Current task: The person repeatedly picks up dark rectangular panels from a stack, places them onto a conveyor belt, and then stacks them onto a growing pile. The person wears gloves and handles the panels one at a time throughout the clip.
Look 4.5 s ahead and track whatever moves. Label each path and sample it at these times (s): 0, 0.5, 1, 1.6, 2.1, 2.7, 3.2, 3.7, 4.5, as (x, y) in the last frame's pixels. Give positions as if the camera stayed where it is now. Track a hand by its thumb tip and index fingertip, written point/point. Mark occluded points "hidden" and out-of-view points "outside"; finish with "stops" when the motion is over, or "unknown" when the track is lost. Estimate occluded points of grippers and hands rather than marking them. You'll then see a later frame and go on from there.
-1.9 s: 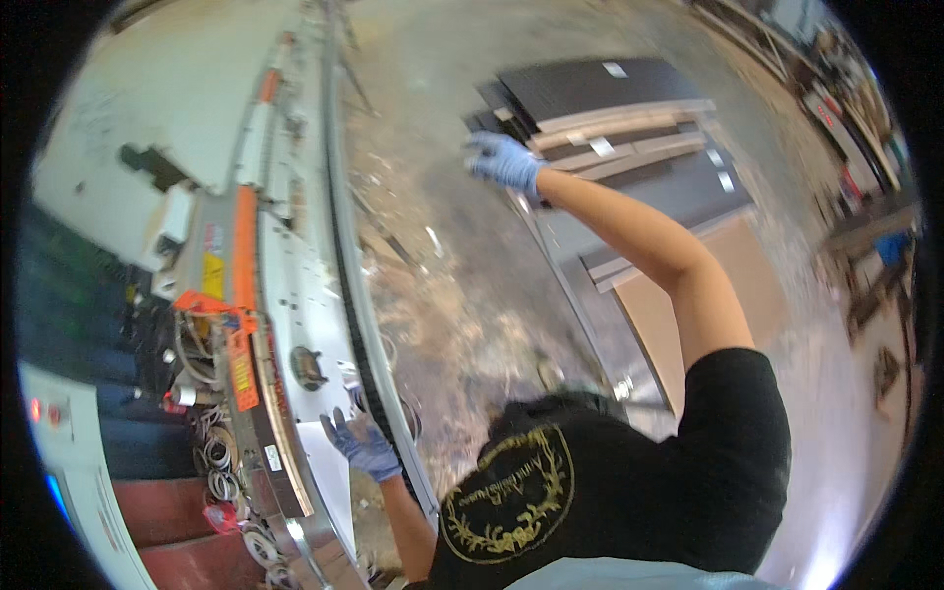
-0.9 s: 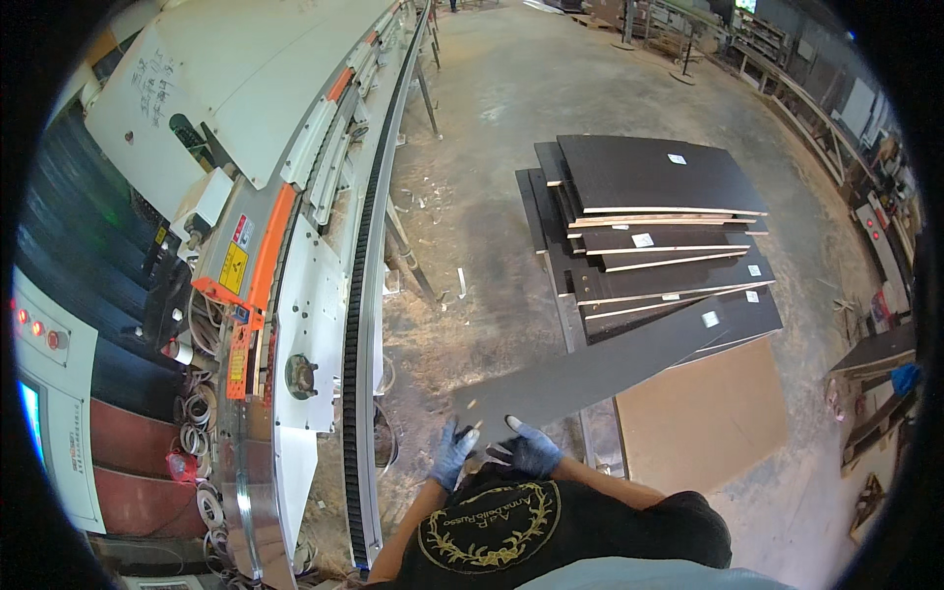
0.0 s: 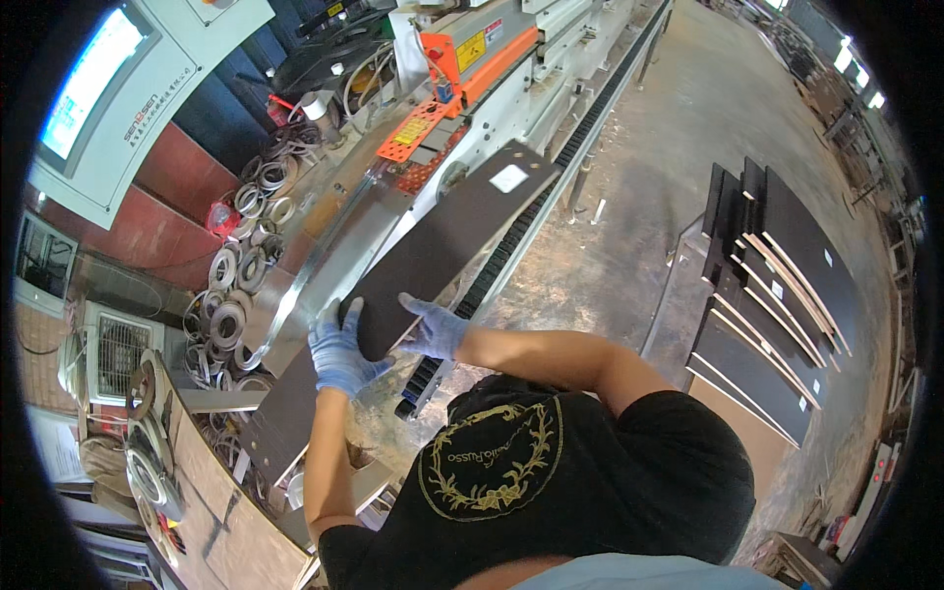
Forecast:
long dark panel with white end label: (395, 291) (366, 264) (331, 266) (347, 240) (355, 228) (364, 215) (389, 192) (437, 183) (437, 183)
medium-width dark panel with white label: (752, 386) (752, 386) (752, 386) (752, 386) (752, 386) (752, 386) (752, 386) (751, 388) (748, 438)
left hand: (391, 360)/(356, 300) (346, 341)/(316, 297) (343, 319)/(318, 276) (344, 293)/(327, 261) unknown
right hand: (403, 296)/(395, 304) (389, 289)/(382, 291) (520, 303)/(507, 301) (538, 320)/(524, 316) (530, 314)/(516, 314) (540, 321)/(529, 318) (596, 349)/(587, 345) (693, 349)/(680, 342) (697, 330)/(684, 327)

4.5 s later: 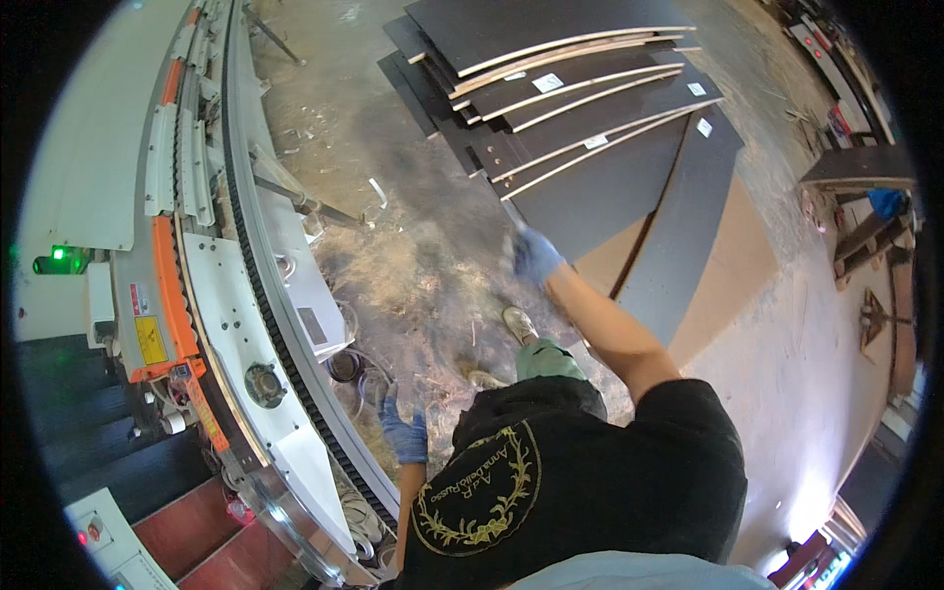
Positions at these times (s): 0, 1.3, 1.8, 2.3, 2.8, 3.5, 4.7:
long dark panel with white end label: (590, 184) (510, 305) (359, 457) (312, 588) outside (256, 588) (162, 567)
left hand: (419, 404)/(395, 386) (411, 408)/(406, 394) (398, 482)/(332, 465) (374, 543)/(334, 537) (320, 528)/(299, 527) (308, 514)/(286, 513) (371, 414)/(347, 402)
right hand: (521, 224)/(509, 233) (572, 240)/(549, 237) (387, 429)/(385, 426) (380, 471)/(374, 462) (400, 435)/(399, 427) (396, 435)/(396, 434) (662, 296)/(675, 306)

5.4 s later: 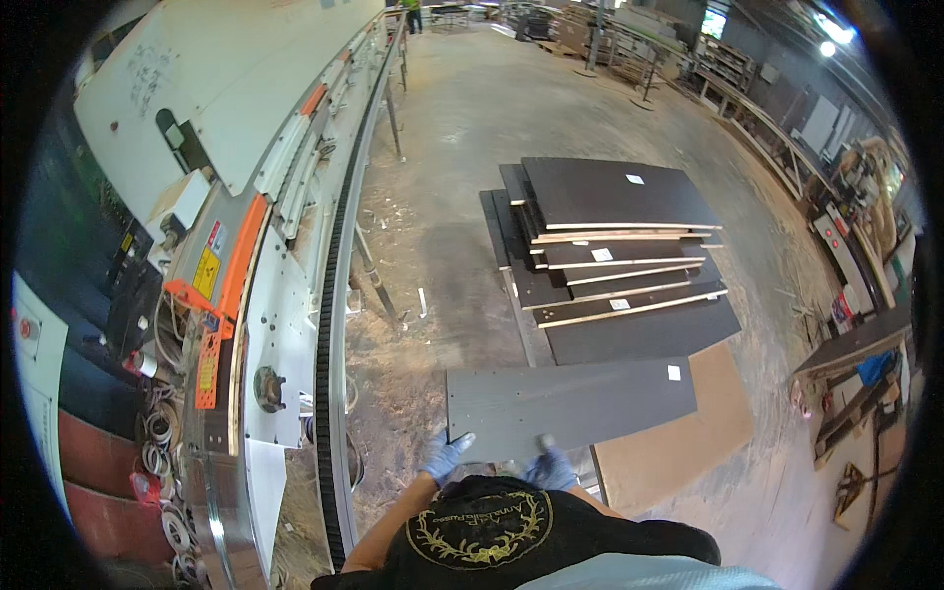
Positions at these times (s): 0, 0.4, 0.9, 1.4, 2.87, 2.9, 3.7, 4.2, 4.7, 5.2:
medium-width dark panel with white label: (568, 406) (425, 458) (267, 530) (223, 531) (220, 497) (220, 496) (236, 447) (273, 316) stops
wide dark panel with white label: (642, 333) (642, 333) (642, 333) (642, 333) (642, 333) (642, 333) (642, 333) (639, 345) (642, 383) (653, 373)
left hand: (473, 439)/(470, 428) (338, 501)/(330, 485) outside outside (275, 523)/(245, 495) (275, 522)/(245, 495) (256, 477)/(235, 446) (342, 454)/(321, 426) (402, 457)/(392, 430) (418, 484)/(400, 463)
right hand: (551, 436)/(536, 435) (535, 433)/(518, 434) (313, 515)/(314, 517) (249, 488)/(267, 477) (420, 451)/(418, 450) (420, 452)/(418, 451) (482, 446)/(482, 445) (576, 386)/(566, 392) (565, 451)/(557, 457) (544, 325)/(536, 327)

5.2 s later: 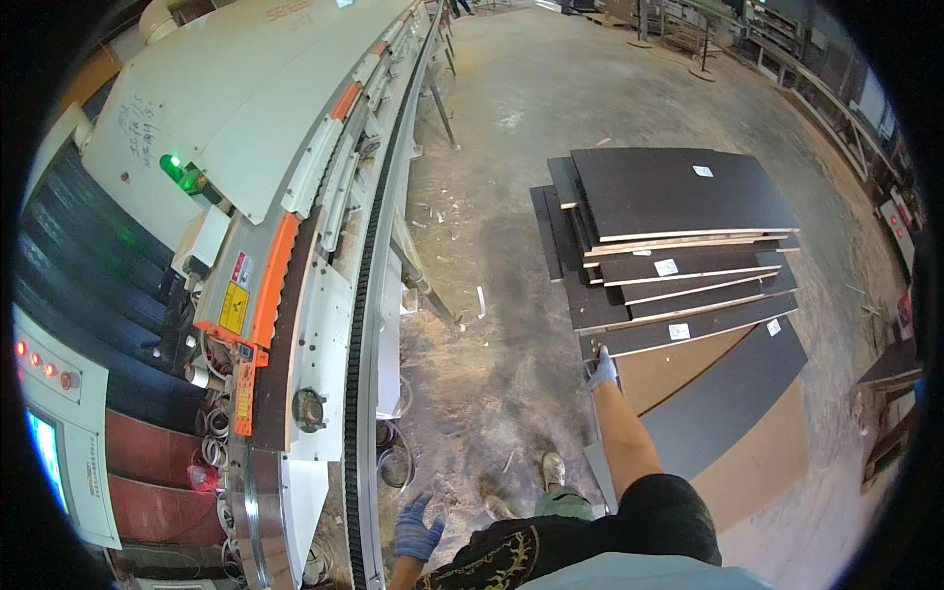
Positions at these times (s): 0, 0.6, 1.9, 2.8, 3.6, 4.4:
narrow dark strip with drilled holes: (693, 329) (555, 487) outside outside outside outside
left hand: (444, 519)/(429, 496) (434, 520)/(429, 506) outside outside/(375, 578) outside/(369, 575) (332, 550)/(283, 543)
right hand: (601, 344)/(592, 346) (589, 440)/(577, 439) (305, 552)/(296, 506) (320, 547)/(314, 556) (323, 495)/(319, 511) (463, 486)/(454, 443)

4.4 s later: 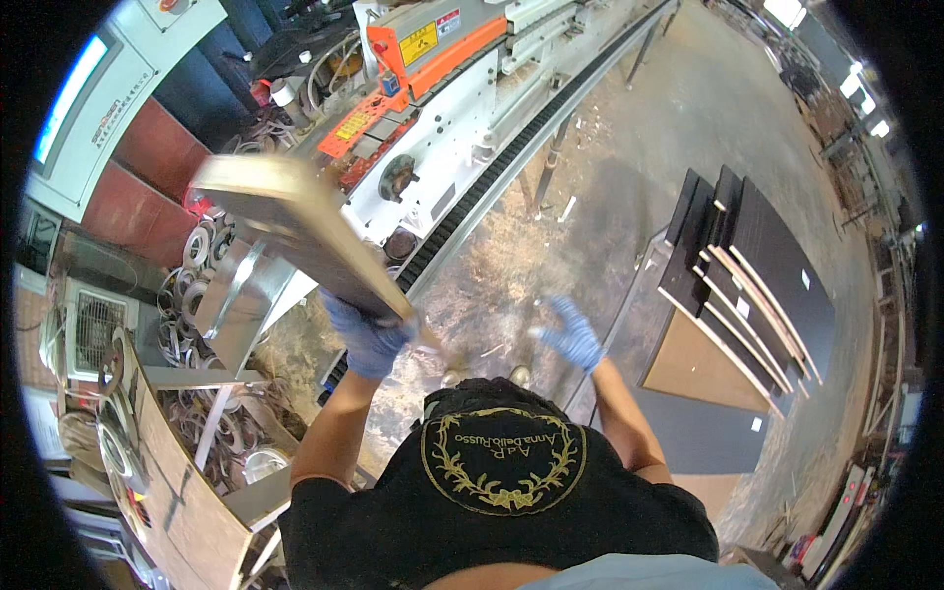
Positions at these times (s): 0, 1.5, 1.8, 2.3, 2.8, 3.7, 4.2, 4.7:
wide dark panel with white label: (701, 438) (701, 438) (701, 438) (701, 438) (685, 434) (600, 363) (339, 329) (282, 274)
narrow dark strip with drilled holes: (347, 273) (506, 210) (506, 205) (575, 197) (652, 29) stops
left hand: (414, 309)/(349, 269) (418, 145)/(408, 159) (422, 143)/(416, 158) (448, 106)/(445, 120) (585, 318)/(585, 311) (439, 293)/(446, 282) (227, 436)/(227, 430) (269, 370)/(242, 347)
right hand: (532, 333)/(547, 292) (554, 204)/(561, 213) (557, 193)/(560, 206) (577, 151)/(591, 146) (615, 432)/(617, 441) (642, 414)/(633, 404) (394, 338)/(388, 338) (345, 241)/(354, 249)

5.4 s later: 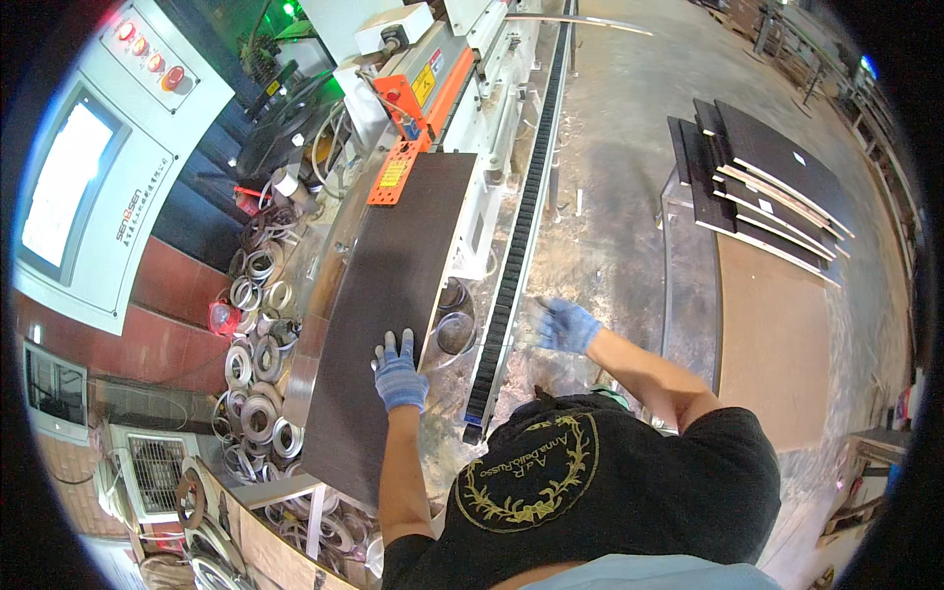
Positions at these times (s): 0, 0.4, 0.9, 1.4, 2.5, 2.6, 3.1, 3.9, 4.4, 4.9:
wide dark panel with white label: (383, 310) (392, 292) (402, 272) (493, 126) stops
thin dark strip with white label: (767, 251) (767, 251) (767, 251) (767, 251) (664, 236) (638, 235) (449, 318) (351, 297) (356, 278) (353, 282)
right hand: (543, 297)/(538, 303) (589, 320)/(581, 318) (603, 314)/(595, 312) (712, 242)/(704, 243) (651, 235)/(645, 234) (623, 249)/(615, 249) (585, 299)/(576, 299) (604, 322)/(601, 319) (617, 364)/(623, 365) (614, 362)/(622, 362)

